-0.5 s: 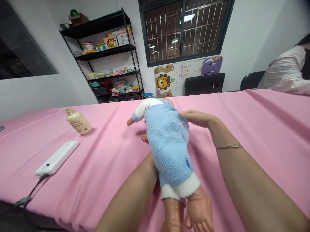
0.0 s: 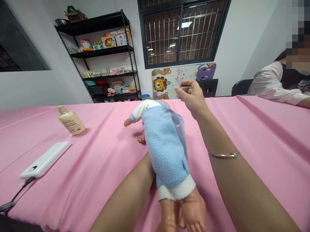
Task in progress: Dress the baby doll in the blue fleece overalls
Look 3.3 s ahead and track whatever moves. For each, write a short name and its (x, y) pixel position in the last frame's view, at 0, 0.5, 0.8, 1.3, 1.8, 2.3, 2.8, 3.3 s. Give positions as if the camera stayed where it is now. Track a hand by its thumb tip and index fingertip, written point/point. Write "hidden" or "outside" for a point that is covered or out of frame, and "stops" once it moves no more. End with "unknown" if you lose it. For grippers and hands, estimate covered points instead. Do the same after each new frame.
baby doll in white top: (174, 129) (186, 132) (186, 139) (168, 135) (170, 137) (168, 136) (171, 137) (172, 132)
blue fleece overalls: (179, 150) (192, 152) (195, 158) (171, 150) (172, 151) (170, 145) (175, 148) (173, 144)
right hand: (172, 91)/(177, 86) (174, 112)/(175, 100) (184, 117)/(189, 113) (194, 110)/(188, 116) (188, 132)/(189, 135) (170, 173)/(174, 170) (153, 199)/(161, 208) (178, 146)/(182, 125)

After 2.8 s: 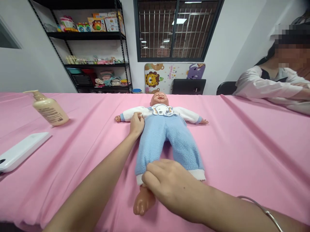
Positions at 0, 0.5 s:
right hand: (143, 183)/(150, 191) (167, 137)/(172, 118)

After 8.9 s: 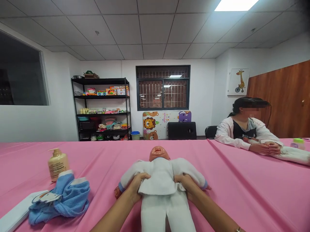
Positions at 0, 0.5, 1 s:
baby doll in white top: (161, 186) (160, 176) (159, 169)

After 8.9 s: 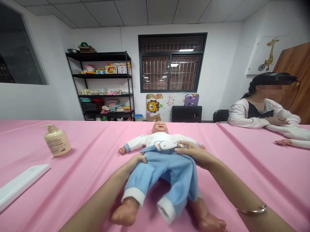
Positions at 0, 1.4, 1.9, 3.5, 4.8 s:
baby doll in white top: (161, 143) (162, 144) (160, 145) (169, 152) (169, 152)
blue fleece overalls: (165, 174) (183, 191) (184, 189) (169, 182) (177, 181)
left hand: (147, 163)/(153, 154) (170, 191)/(174, 201) (174, 185)/(177, 193) (173, 157)/(172, 157) unknown
right hand: (174, 149)/(170, 146) (182, 133)/(173, 133) (170, 144)/(167, 143) (190, 171)/(182, 169) (182, 154)/(181, 153)

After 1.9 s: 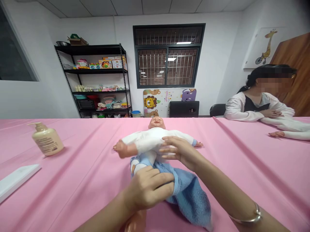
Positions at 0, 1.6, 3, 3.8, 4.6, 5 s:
baby doll in white top: (155, 142) (164, 149) stops
blue fleece overalls: (179, 187) (164, 178) (173, 177) (172, 179) (173, 177) (178, 182)
left hand: (168, 183)/(171, 191) (168, 153)/(167, 153) unknown
right hand: (165, 140)/(163, 139) (185, 167)/(178, 165) (177, 150)/(177, 148) (179, 146)/(186, 148) (177, 156)/(177, 151) (177, 146)/(176, 143)

